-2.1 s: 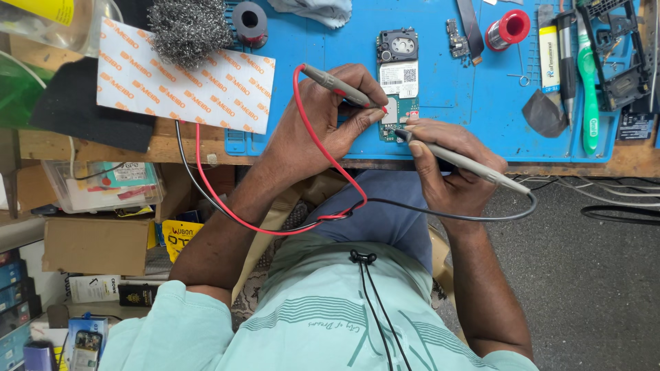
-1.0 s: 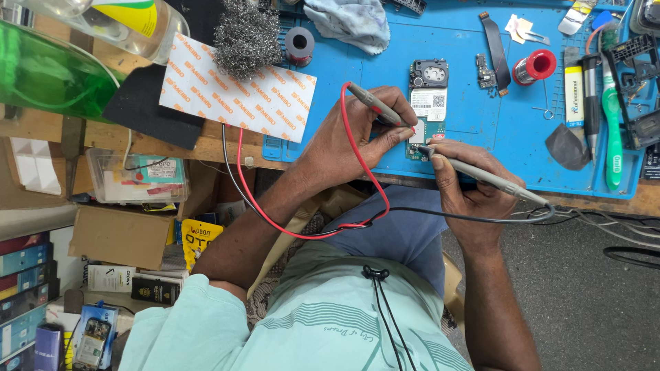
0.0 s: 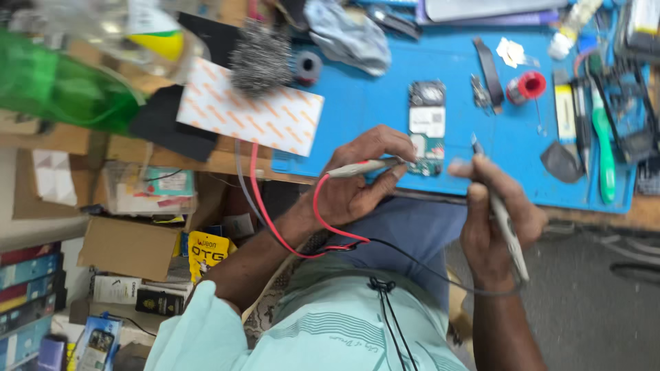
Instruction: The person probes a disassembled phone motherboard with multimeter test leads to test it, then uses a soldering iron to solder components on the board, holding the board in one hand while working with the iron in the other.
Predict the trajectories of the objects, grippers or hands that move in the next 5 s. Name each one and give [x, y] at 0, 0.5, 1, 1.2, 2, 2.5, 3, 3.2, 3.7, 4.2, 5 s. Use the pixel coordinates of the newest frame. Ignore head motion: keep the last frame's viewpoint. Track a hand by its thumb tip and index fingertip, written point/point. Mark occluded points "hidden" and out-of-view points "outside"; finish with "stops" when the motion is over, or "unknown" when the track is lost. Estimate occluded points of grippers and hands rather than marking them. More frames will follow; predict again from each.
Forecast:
red multimeter probe: [366, 167] [337, 127] [340, 149] [351, 156] [367, 164] [368, 164] [333, 150] [351, 152] [347, 166] [346, 178] [346, 178]
black multimeter probe: [501, 216] [371, 107] [374, 133] [387, 146] [405, 154] [406, 152] [353, 156] [382, 150] [381, 170] [377, 176] [377, 176]
white multi-head charging cable: [638, 260] [638, 260] [638, 260] [638, 260] [638, 260] [638, 260] [638, 260] [638, 260] [638, 260] [627, 260] [627, 336]
left hand: [400, 171]/[409, 157] [381, 130]/[378, 118] [376, 148]/[377, 136] [381, 160]/[377, 148] [390, 168]/[387, 154] [390, 170]/[386, 157] [368, 147]/[369, 144] [365, 155]/[369, 142] [295, 131]/[315, 116] [298, 128]/[315, 93] [513, 343]/[534, 300]
right hand: [473, 181]/[481, 161] [411, 153]/[382, 68] outside outside outside outside unknown

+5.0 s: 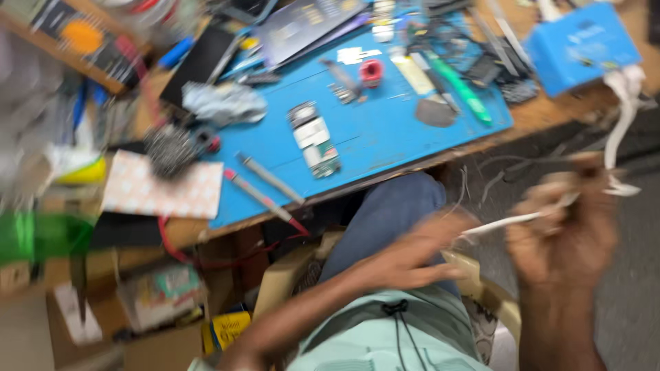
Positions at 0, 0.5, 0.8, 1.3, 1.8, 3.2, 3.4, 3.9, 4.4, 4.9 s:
green phone motherboard: [313, 139] [313, 139] [313, 139] [313, 139] [313, 139] [337, 146] [342, 158] stops
white multi-head charging cable: [536, 214] [566, 291] [505, 254] [498, 247] [462, 262] [411, 234] [414, 229] [406, 225] [408, 232] [406, 233]
left hand: [473, 276]/[476, 227] [550, 290]/[580, 275] [479, 258]/[496, 251] [504, 343]/[507, 333] [432, 211]/[437, 198] [337, 173]/[368, 135] [343, 185]/[379, 150] [342, 180]/[379, 150] [345, 171]/[375, 151] [350, 177]/[378, 151]
right hand: [612, 187]/[584, 178] [611, 271]/[589, 253] unknown

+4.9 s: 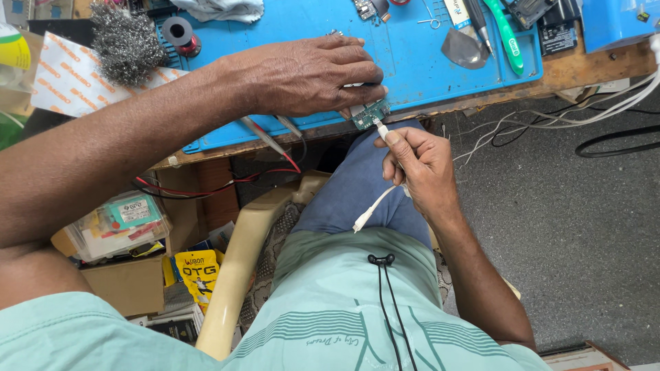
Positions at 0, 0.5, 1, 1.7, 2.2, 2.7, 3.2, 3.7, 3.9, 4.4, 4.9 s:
red multimeter probe: [262, 135] [262, 135] [262, 135] [262, 135] [262, 135] [262, 135] [253, 119] [219, 33] [228, 29] [261, 41] [273, 64]
black multimeter probe: [286, 123] [286, 123] [286, 123] [286, 123] [286, 123] [286, 123] [257, 69] [365, 78] [340, 79] [375, 17] [358, 37]
green phone motherboard: [356, 88] [355, 86] [354, 81] outside [341, 50] [323, 59] stops
white multi-head charging cable: [403, 183] [403, 184] [398, 184] [424, 112] [397, 61] outside outside stops
left hand: [360, 116]/[397, 91] [352, 108]/[390, 90] [348, 111]/[387, 89] [337, 17]/outside [342, 11]/outside [215, 59]/[201, 12] [238, 129]/[248, 102] [244, 33]/[255, 22] [261, 35]/[265, 9] [292, 42]/[286, 25] [293, 59]/[285, 40]
right hand: [389, 134]/[376, 146] [386, 132]/[375, 145] [382, 127]/[370, 140] [413, 178]/[411, 163] unknown

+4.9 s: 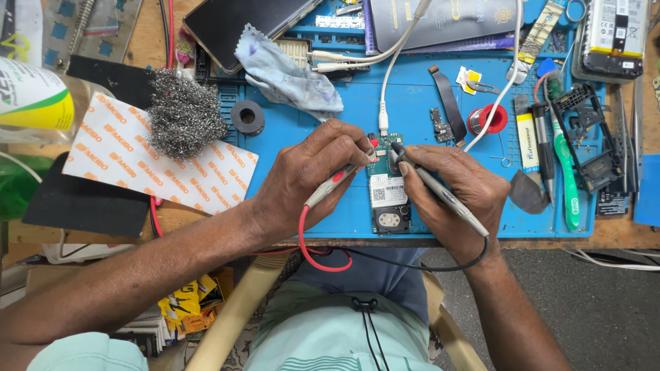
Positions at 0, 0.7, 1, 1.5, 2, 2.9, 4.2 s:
red multimeter probe: [338, 179] [341, 182] [343, 182] [344, 186] [346, 187] [359, 186] [352, 167]
black multimeter probe: [440, 191] [438, 190] [438, 190] [436, 191] [435, 192] [434, 188] [466, 198]
left hand: [356, 171]/[358, 161] [358, 174]/[361, 162] [356, 175]/[364, 162] [358, 174]/[364, 161] [361, 176]/[367, 161] [362, 171]/[376, 158] [377, 173]/[383, 158]
right hand: [405, 166]/[411, 148] [401, 167]/[408, 148] [401, 168]/[408, 148] [402, 170]/[407, 150] [399, 171]/[406, 150] [404, 168]/[409, 145] [424, 166]/[427, 160]

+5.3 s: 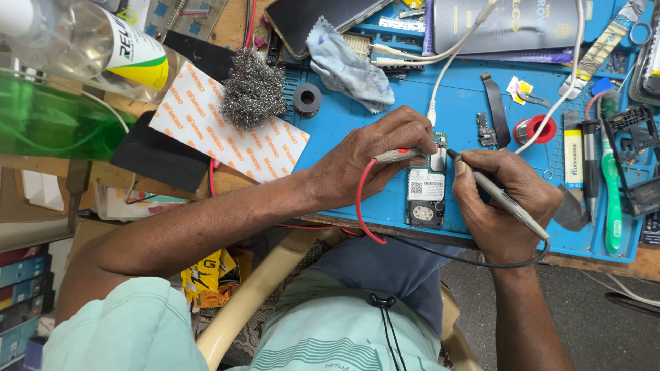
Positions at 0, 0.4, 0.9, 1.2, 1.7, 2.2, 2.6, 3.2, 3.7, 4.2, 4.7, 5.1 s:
red multimeter probe: [402, 155] [402, 154] [396, 154] [405, 154] [397, 153] [396, 154] [403, 152] [404, 152] [354, 295] hidden hidden hidden
black multimeter probe: [498, 195] [497, 195] [495, 198] [496, 194] [498, 196] [496, 196] [501, 196] [499, 195] [436, 312] hidden hidden hidden
green phone motherboard: [427, 180] [427, 180] [427, 180] [427, 180] [427, 180] [427, 180] [427, 180] [427, 180] [427, 180] [427, 180] [428, 182] [416, 205]
left hand: [422, 167]/[428, 151] [423, 166]/[428, 150] [416, 163]/[428, 151] [423, 166]/[430, 151] [420, 165]/[431, 149] [418, 163]/[429, 151] [424, 165]/[431, 150] [422, 164]/[429, 151] [365, 280]/[376, 273] [362, 284]/[382, 279] [381, 186]/[395, 147] [410, 186]/[434, 154]
right hand: [462, 161]/[467, 157] [461, 160]/[465, 158] [460, 163]/[465, 157] [460, 160]/[464, 159] [461, 161]/[466, 160] [461, 162]/[465, 157] [462, 160]/[466, 158] [461, 160]/[466, 158] [415, 283]/[414, 267] [437, 218]/[456, 196] [403, 184]/[456, 148] [561, 229]/[596, 212]

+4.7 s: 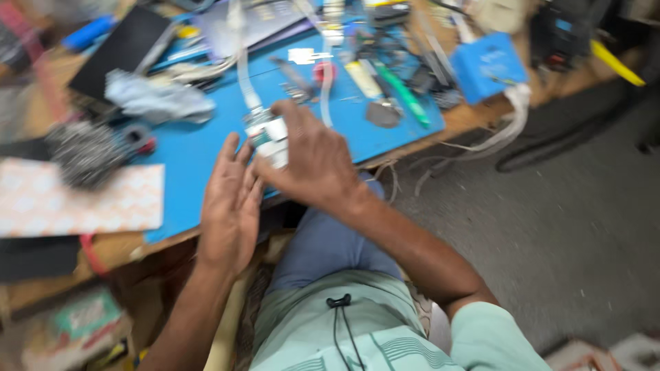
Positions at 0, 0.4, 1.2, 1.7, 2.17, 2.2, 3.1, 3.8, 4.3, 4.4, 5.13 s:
green phone motherboard: [271, 144] [267, 164] [311, 219] [317, 262] [245, 202] [246, 196] [256, 153] [259, 155] [276, 145] [279, 141] [282, 137]
white multi-head charging cable: [236, 21] [236, 21] [338, 118] [476, 188] [453, 189] [453, 189] [453, 189] [453, 189] hidden hidden hidden
left hand: [235, 165]/[239, 135] [255, 152]/[262, 122] [307, 214]/[316, 200] [310, 268]/[313, 256] [233, 181]/[247, 170] [236, 175]/[250, 165] [274, 131]/[272, 112] [250, 189]/[239, 140] [261, 182]/[240, 145] [252, 179]/[231, 147] outside
right hand: [259, 158]/[276, 110] [367, 123]/[370, 98] [329, 173]/[316, 179] [458, 214]/[434, 221] [502, 180]/[503, 177] [522, 156]/[522, 151] [563, 98]/[568, 96] [419, 88]/[426, 61] [404, 71]/[412, 45] [399, 89]/[405, 69] [362, 115]/[361, 104]

